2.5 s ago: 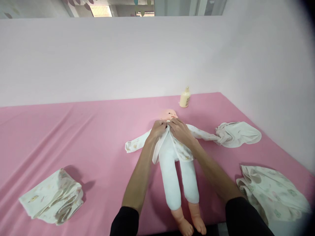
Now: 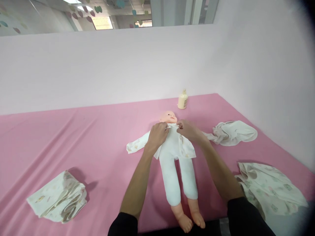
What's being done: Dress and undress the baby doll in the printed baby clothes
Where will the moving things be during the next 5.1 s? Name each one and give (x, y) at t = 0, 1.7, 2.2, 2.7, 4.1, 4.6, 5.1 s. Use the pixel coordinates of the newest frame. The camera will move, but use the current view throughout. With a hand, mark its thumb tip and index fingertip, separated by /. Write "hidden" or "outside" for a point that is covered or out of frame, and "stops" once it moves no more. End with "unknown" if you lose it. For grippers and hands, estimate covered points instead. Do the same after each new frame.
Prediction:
left hand: (165, 128)/(166, 133) (171, 129)/(172, 130) (170, 127)/(171, 131) (171, 127)/(173, 130) (168, 131)/(164, 137) (163, 138)/(161, 141) (165, 131)/(164, 136)

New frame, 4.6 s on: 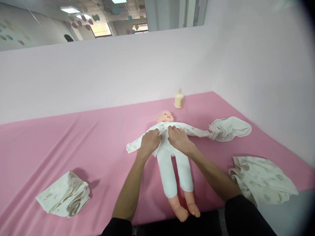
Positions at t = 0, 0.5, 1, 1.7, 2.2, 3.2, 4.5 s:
printed baby shirt: (165, 134) (168, 133) (172, 136) (172, 136) (170, 136) stops
left hand: (159, 136)/(157, 139) (160, 130)/(159, 134) (169, 131)/(169, 136) (167, 131)/(169, 134) (169, 131)/(170, 135) (166, 128)/(167, 134) (159, 152)/(165, 146)
right hand: (174, 135)/(171, 134) (180, 137)/(178, 139) (175, 130)/(176, 134) (171, 129)/(170, 131) (170, 128)/(166, 127) (169, 133)/(166, 128) (183, 148)/(180, 141)

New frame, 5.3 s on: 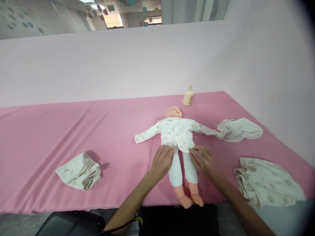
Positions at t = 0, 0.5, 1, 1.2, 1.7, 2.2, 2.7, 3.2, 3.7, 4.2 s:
printed baby pants: (80, 172) (77, 170) (99, 187) (120, 202) hidden hidden outside outside outside outside
left hand: (172, 153)/(174, 154) (96, 175)/(86, 173) unknown
right hand: (193, 157)/(189, 152) (204, 179)/(204, 174) (185, 187)/(185, 174) (157, 209)/(151, 190) (194, 194)/(190, 191) outside outside outside outside outside

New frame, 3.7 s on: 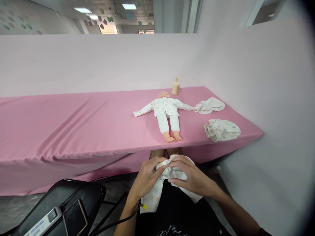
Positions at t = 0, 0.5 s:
printed baby pants: (166, 174) (164, 185)
left hand: (166, 165)/(169, 161) (171, 173)/(172, 174)
right hand: (172, 178)/(168, 167) (172, 177)/(177, 179)

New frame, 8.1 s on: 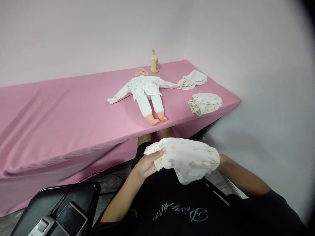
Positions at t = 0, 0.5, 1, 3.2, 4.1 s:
printed baby pants: (185, 159) (178, 157) (168, 152) (155, 134) (149, 134)
left hand: (166, 150)/(174, 146) (180, 166)/(183, 150) (163, 144)/(167, 140) (140, 113)/(143, 111) (138, 113)/(140, 114)

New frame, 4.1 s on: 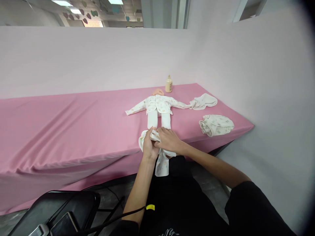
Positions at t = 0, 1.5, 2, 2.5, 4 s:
printed baby pants: (160, 149) (159, 151) (157, 152) (156, 152) (155, 145)
left hand: (153, 128)/(155, 129) (151, 127)/(153, 129) (152, 128)/(154, 133) (153, 128)/(155, 132) (159, 137)/(156, 132)
right hand: (158, 142)/(155, 131) (155, 139)/(151, 132) (156, 138)/(153, 135) (156, 137)/(152, 135) (154, 137)/(146, 130)

